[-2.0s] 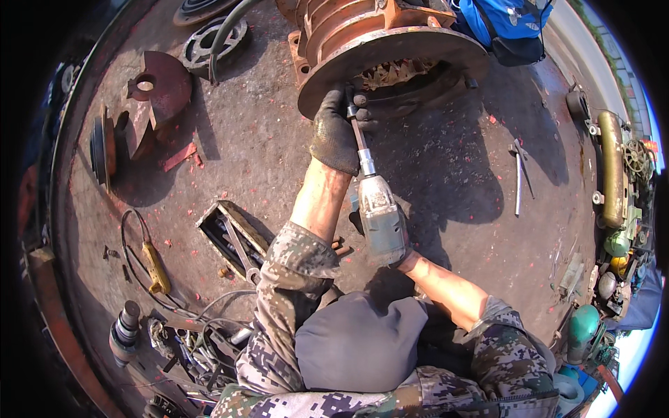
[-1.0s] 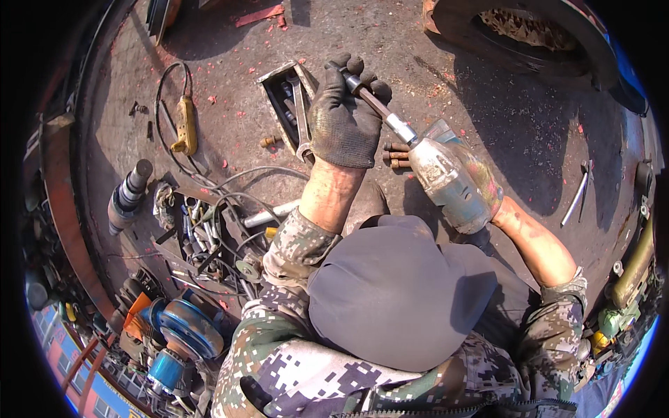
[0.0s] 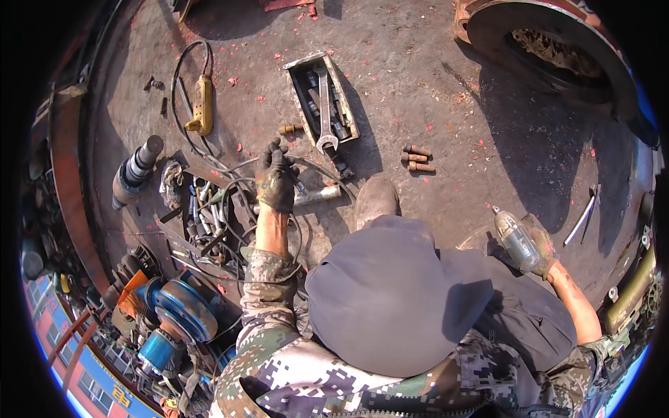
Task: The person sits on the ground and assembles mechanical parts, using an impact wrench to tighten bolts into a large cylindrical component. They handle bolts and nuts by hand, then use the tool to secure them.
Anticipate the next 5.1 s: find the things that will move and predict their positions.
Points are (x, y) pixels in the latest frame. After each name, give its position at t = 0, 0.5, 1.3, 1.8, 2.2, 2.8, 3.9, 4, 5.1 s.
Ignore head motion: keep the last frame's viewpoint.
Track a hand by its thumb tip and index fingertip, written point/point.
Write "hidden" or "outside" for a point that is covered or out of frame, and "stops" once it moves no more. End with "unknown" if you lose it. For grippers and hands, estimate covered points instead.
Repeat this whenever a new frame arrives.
cordless impact wrench: (517, 240) (510, 219) (484, 200) (475, 210) (512, 222) stops
hex bit with silver socket: hidden hidden hidden hidden (403, 151) (474, 155) (491, 154) (492, 154) (493, 142)
left hand: (275, 146)/(279, 141) (310, 148)/(305, 134) (288, 148)/(278, 149) (280, 137)/(277, 142) (384, 89)/(401, 95) (469, 105)/(482, 113) (496, 145)/(490, 141) (498, 143)/(491, 141) (501, 127)/(490, 132)
right hand: (513, 247)/(506, 235) (505, 236)/(508, 226) (495, 209)/(494, 202) (487, 220)/(486, 214) (473, 193)/(468, 167) (474, 165)/(466, 166) (497, 164)/(481, 162) (497, 163)/(482, 161) (490, 151)/(482, 152)

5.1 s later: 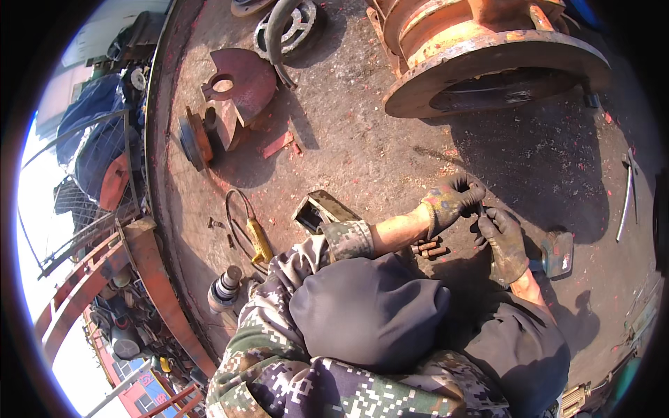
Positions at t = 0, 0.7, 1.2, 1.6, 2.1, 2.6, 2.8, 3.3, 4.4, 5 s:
cordless impact wrench: (537, 261) (537, 261) (537, 261) (537, 261) (537, 261) (537, 261) (537, 261) (537, 261) (504, 263) (503, 265)
hex bit with silver socket: (481, 208) (470, 203) (461, 207) (462, 203) (460, 208) (455, 204) (439, 200) (433, 193) (393, 189) (403, 204)
left hand: (481, 191)/(477, 197) (464, 180)/(467, 182) (466, 183)/(465, 189) (467, 190)/(472, 189) (469, 189)/(470, 193) (462, 174)/(467, 187) (455, 171)/(460, 188) (436, 166)/(449, 174) (403, 207)/(412, 190) (417, 249)/(418, 238)
right hand: (479, 220)/(475, 222) (479, 217)/(473, 215) (479, 221)/(472, 216) (467, 225)/(467, 219) (470, 226)/(468, 231) (483, 225)/(478, 222) (486, 225)/(480, 222) (488, 228)/(484, 224) (502, 255)/(502, 243) (500, 257)/(499, 244)

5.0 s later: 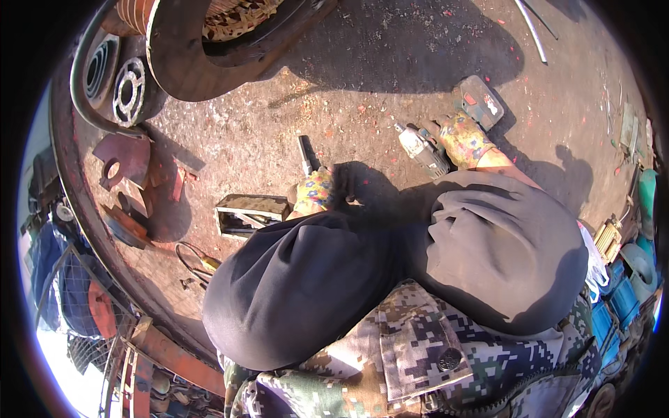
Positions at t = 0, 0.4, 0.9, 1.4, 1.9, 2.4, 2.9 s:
cordless impact wrench: (426, 149) (411, 150) (417, 131) (408, 133) (417, 111) (445, 81) (259, 105)
rusty socket-head bolt: (334, 167) (328, 157) (312, 124) (302, 125) (330, 124) (315, 126) (232, 181)
left hand: (344, 187)/(339, 177) (327, 155)/(332, 147) (297, 131)/(303, 118) (290, 128)/(299, 114) (331, 129)/(327, 122) (314, 122)/(318, 121) (248, 179)/(225, 164)
right hand: (422, 145)/(412, 133) (418, 145)/(407, 132) (421, 145)/(409, 130) (419, 148)/(405, 132) (416, 140)/(400, 124) (443, 108)/(419, 91) (304, 132)/(280, 130)

